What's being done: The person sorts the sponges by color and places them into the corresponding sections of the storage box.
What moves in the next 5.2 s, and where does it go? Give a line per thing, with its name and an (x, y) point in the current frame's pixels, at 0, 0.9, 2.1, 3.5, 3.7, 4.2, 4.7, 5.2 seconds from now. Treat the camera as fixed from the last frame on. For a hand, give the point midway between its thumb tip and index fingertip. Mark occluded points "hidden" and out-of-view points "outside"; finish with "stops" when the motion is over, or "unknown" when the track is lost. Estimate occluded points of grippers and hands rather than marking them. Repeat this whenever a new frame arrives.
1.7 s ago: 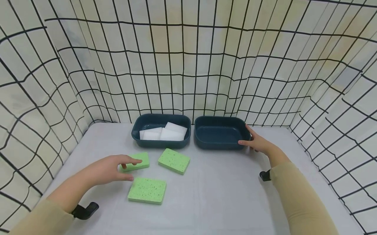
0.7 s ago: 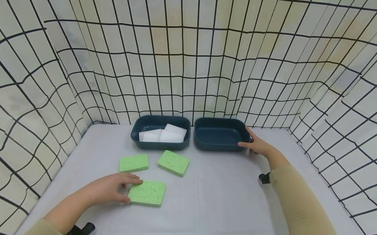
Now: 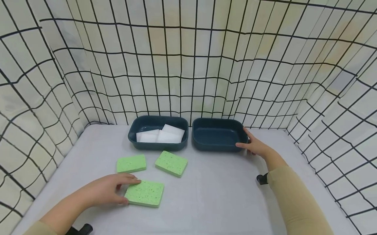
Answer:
green sponge: (144, 194) (161, 167) (204, 132) (218, 138) stops
left hand: (130, 192) (145, 162) (189, 129) (204, 134) (203, 132) (202, 128) (196, 131) (176, 144)

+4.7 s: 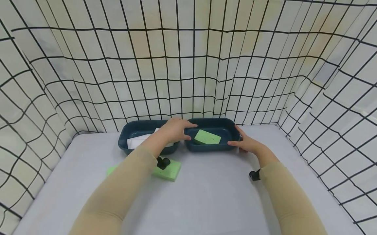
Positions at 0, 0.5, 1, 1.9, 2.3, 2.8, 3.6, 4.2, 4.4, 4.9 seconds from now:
green sponge: (168, 170) (168, 170) (168, 170) (162, 169) (163, 169) (163, 169) (164, 169) (180, 151) (188, 145) (197, 135)
left hand: (187, 132) (167, 147) (149, 159) (153, 166) (153, 168) (151, 168) (151, 167) (167, 151) (173, 145) (183, 136)

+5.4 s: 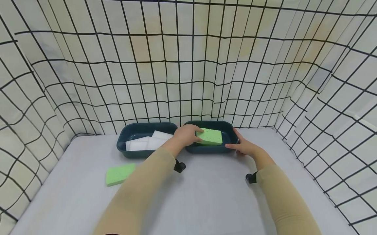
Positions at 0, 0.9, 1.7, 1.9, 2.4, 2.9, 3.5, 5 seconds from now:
green sponge: (209, 136) (219, 138) stops
green sponge: (121, 174) (121, 174) (121, 174) (121, 174) (121, 174) (121, 174) (121, 174) (111, 177)
left hand: (196, 136) (206, 136) (200, 133) (197, 134) (179, 141) (144, 153) (112, 166) (107, 177)

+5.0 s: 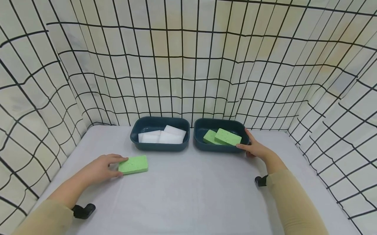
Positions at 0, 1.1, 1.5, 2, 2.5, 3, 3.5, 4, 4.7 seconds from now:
green sponge: (133, 165) (167, 148) (184, 137) (197, 129) (205, 128) (207, 130) (210, 129) (211, 130) (210, 133)
left hand: (120, 166) (152, 150) (168, 138) (183, 131) (192, 130) (195, 131) (197, 131) (198, 133) (200, 133)

